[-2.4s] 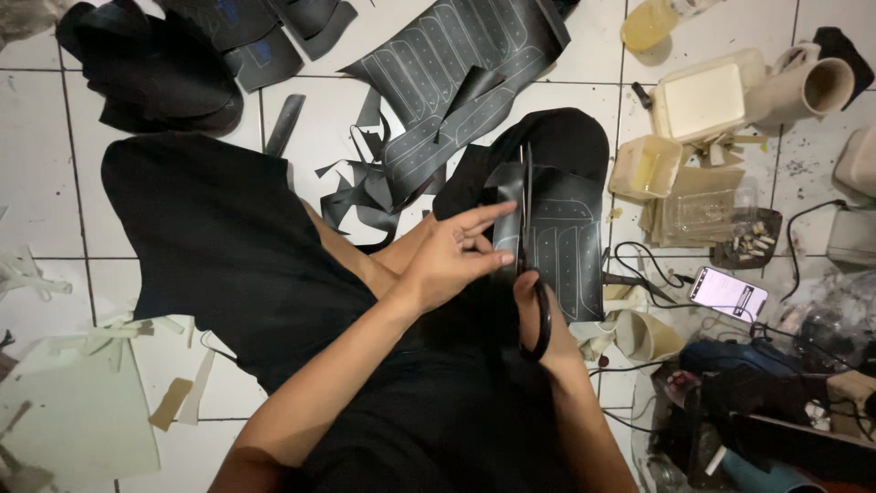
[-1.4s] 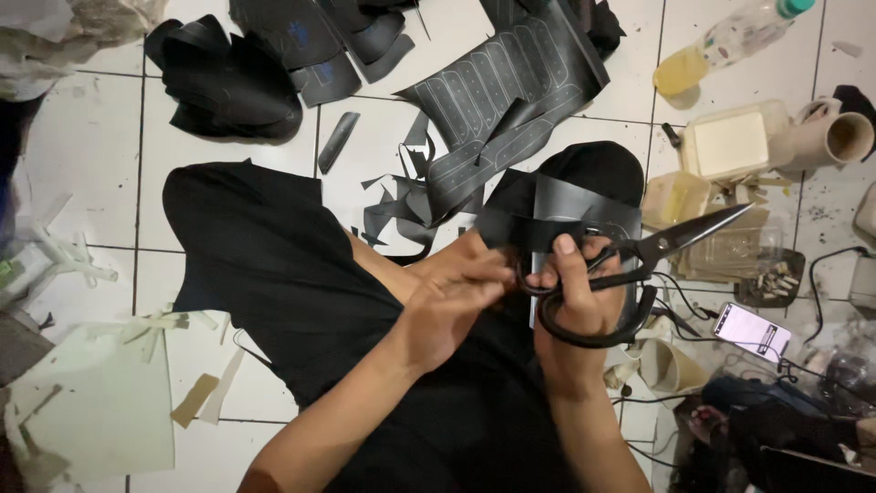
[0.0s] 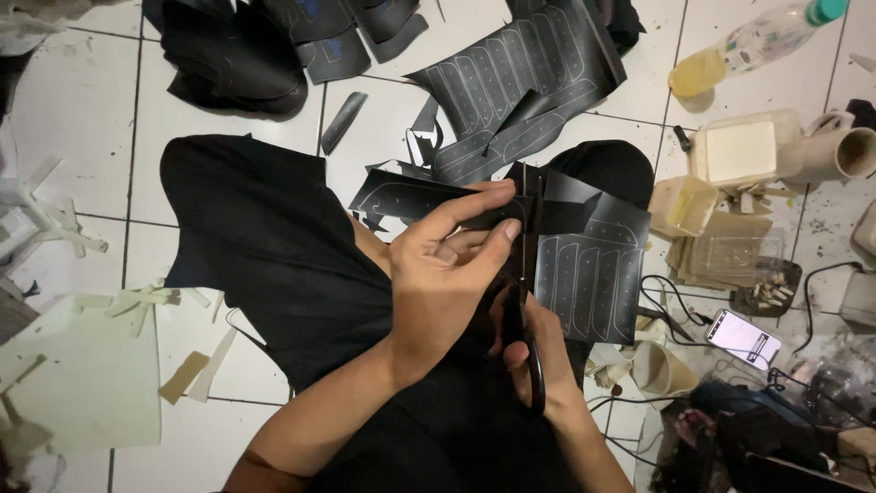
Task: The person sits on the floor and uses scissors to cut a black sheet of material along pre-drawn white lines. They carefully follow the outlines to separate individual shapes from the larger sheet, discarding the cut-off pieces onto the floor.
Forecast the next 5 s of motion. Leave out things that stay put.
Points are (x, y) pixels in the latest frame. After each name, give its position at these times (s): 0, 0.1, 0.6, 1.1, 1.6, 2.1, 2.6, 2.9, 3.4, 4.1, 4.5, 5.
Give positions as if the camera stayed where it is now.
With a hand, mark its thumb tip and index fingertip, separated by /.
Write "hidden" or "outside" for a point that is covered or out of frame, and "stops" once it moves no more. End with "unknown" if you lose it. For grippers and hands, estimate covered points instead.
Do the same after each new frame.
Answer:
large black-handled scissors: (524, 285) (524, 288) (530, 293) (527, 303) (521, 293) (520, 305) (517, 308) (515, 305) (509, 305) (514, 310) (520, 303) (522, 301)
narrow black cut-out strip: (445, 203) (443, 204) (438, 196) (439, 175) (463, 175) (480, 161) (492, 159) (497, 171) (493, 176) (501, 206) (505, 235) (508, 235)
left hand: (511, 227)/(509, 191) (510, 227)/(508, 194) (508, 225)/(508, 193) (499, 228)/(500, 158) (508, 229)/(504, 184) (495, 232)/(507, 161) (495, 225)/(513, 155) (497, 231)/(520, 161) (494, 213)/(503, 142) (506, 238)/(509, 162) stops
right hand: (520, 356)/(495, 330) (522, 355)/(500, 338) (530, 361)/(502, 354) (534, 365)/(508, 369) (523, 355)/(481, 345) (522, 366)/(493, 372) (517, 374)/(492, 370) (515, 372)/(488, 365) (505, 380)/(493, 369) (508, 376)/(494, 370) (524, 379)/(490, 361) (513, 370)/(499, 365)

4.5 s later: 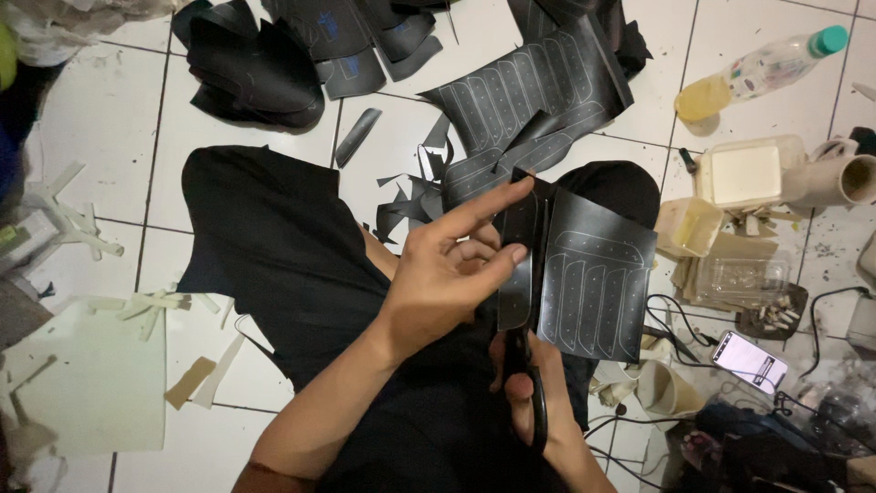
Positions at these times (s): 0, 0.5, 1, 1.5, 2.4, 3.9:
large black-handled scissors: (530, 318) (531, 316) (539, 310) (533, 304) (520, 324) (541, 301)
narrow black cut-out strip: (517, 251) (522, 251) (529, 270) (518, 276) (475, 280) (358, 139)
left hand: (522, 251)/(527, 185) (523, 252)/(531, 181) (532, 264)/(539, 193) (527, 238)/(516, 259) (505, 236)/(495, 257) (355, 160)/(363, 165)
right hand: (533, 393)/(498, 374) (522, 383)/(507, 379) (533, 371)/(506, 377) (535, 380)/(491, 361) (530, 393)/(510, 389) (536, 328)/(520, 360)

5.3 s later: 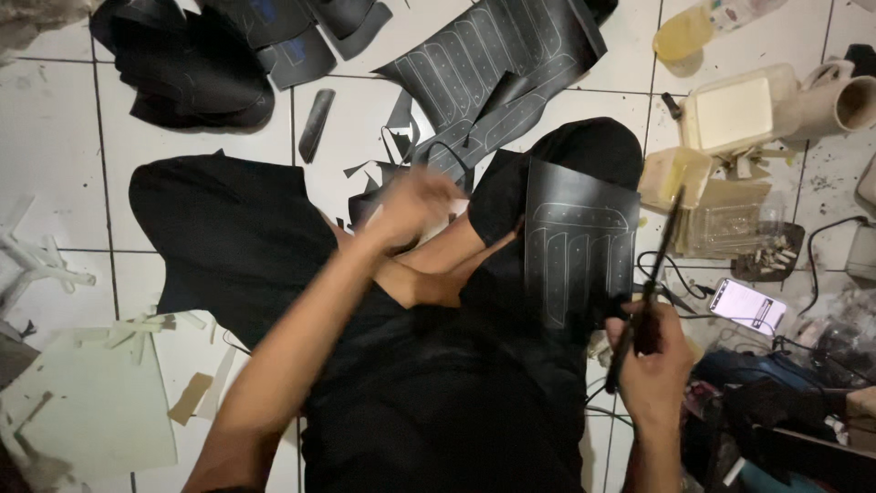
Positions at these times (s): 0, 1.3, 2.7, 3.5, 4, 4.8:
large black-handled scissors: (646, 296) (565, 353) (556, 337) (553, 341) stops
black sheet with white outlines: (579, 246) (595, 150) (598, 174) (603, 194) stops
left hand: (439, 194)/(450, 200) (559, 203)/(574, 137) (552, 256)/(570, 161) (551, 270)/(565, 177) (545, 259)/(549, 141) (545, 282)/(558, 168)
right hand: (611, 321)/(625, 311) (552, 386)/(541, 365) (568, 406)/(530, 375) (566, 417)/(529, 389) (552, 411)/(531, 393) (554, 415)/(530, 396)

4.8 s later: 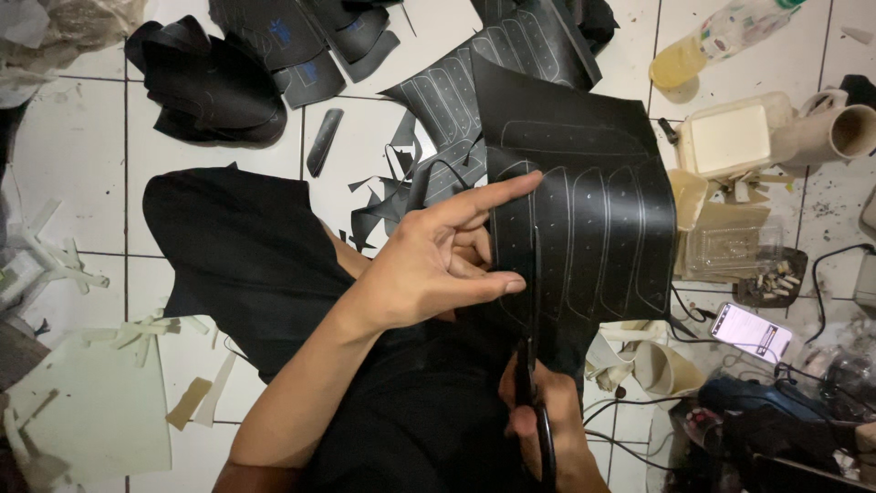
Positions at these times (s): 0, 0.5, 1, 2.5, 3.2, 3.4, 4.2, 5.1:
large black-handled scissors: (531, 351) (535, 357) (530, 351) (539, 368) (533, 353) (542, 347) (607, 220) (509, 291)
black sheet with white outlines: (578, 203) (569, 183) (567, 180) (595, 246) (485, 326) (489, 275) stops
narrow black cut-out strip: hidden hidden hidden hidden (450, 288) (475, 256) (453, 233) (430, 213)
left hand: (520, 287)/(533, 180) (523, 283)/(531, 182) (519, 272)/(523, 162) (521, 295)/(558, 196) (494, 287)/(563, 258) (492, 254)/(553, 181) (504, 260)/(502, 220) (488, 225)/(483, 180)
right hand: (532, 423)/(516, 408) (543, 418)/(506, 395) (543, 421)/(513, 404) (557, 439)/(497, 405) (519, 364)/(519, 398) (539, 370)/(529, 405) (526, 249)/(543, 244) (513, 358)/(484, 333)

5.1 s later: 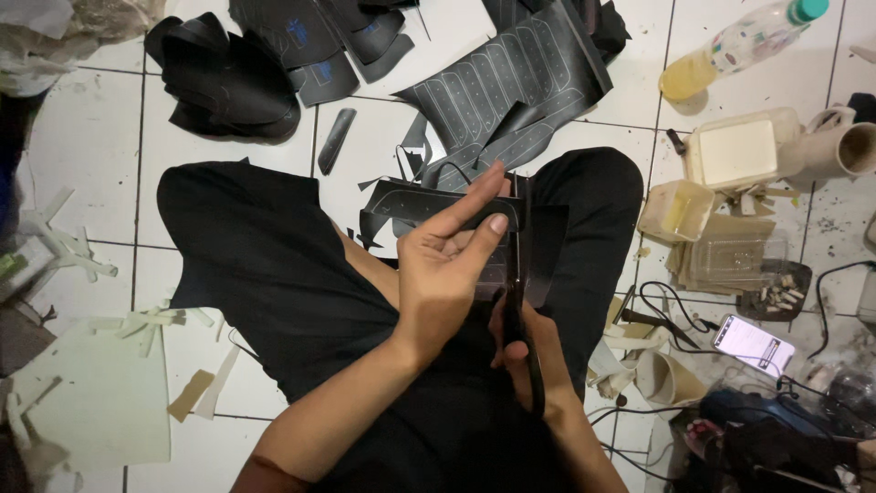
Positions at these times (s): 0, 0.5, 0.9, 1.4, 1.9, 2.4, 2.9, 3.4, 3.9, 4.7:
large black-handled scissors: (519, 290) (521, 296) (521, 300) (523, 296) (520, 304) (521, 313) (520, 316) (518, 315) (527, 314) (536, 316)
narrow black cut-out strip: (446, 208) (443, 195) (453, 173) (467, 177) (485, 167) (499, 167) (504, 186) (498, 192) (514, 227) (524, 254)
left hand: (503, 222)/(500, 178) (503, 220)/(504, 171) (501, 212)/(490, 162) (507, 218)/(498, 165) (503, 220)/(505, 149) (507, 227)/(518, 155) (511, 235)/(522, 157) (507, 224)/(506, 136) (518, 238)/(523, 161) (529, 252)/(535, 175)
right hand: (522, 355)/(492, 332) (524, 357)/(505, 351) (516, 354)/(506, 356) (521, 351)/(493, 349) (523, 366)/(502, 365) (521, 379)/(508, 379) (521, 380)/(503, 378) (518, 380)/(501, 374) (519, 367)/(504, 364) (512, 354)/(506, 365)

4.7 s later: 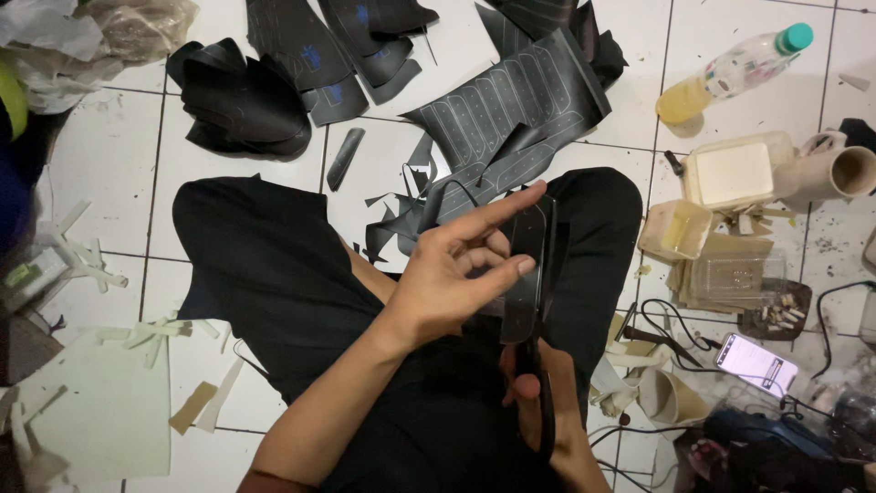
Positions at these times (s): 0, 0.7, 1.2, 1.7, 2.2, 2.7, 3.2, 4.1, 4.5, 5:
large black-handled scissors: (538, 329) (538, 316) (526, 330) (521, 338) (573, 316) (569, 322) (586, 321) (576, 263) (606, 298) (598, 239)
black sheet with white outlines: (520, 281) (520, 281) (520, 281) (520, 281) (520, 281) (520, 281) (520, 281) (499, 264) (486, 246) hidden
narrow black cut-out strip: (526, 267) (519, 281) (488, 286) (441, 295) (358, 167) (342, 154) (347, 146) (346, 157) stops
left hand: (530, 264)/(535, 192) (529, 242)/(504, 271) (517, 245)/(477, 267) (495, 247)/(464, 269) (354, 185)/(357, 189) (327, 179)/(331, 178) (354, 164)/(327, 141) (513, 278)/(496, 206) (515, 220)/(506, 211) (491, 280)/(464, 205)
right hand: (515, 365)/(508, 378) (528, 380)/(501, 375) (537, 398)/(517, 400) (513, 372)/(516, 391) (559, 343)/(550, 354) (555, 344)/(543, 360) (581, 341)/(560, 378) (529, 288)/(557, 284) (577, 302)/(582, 312) (531, 248)/(557, 254)

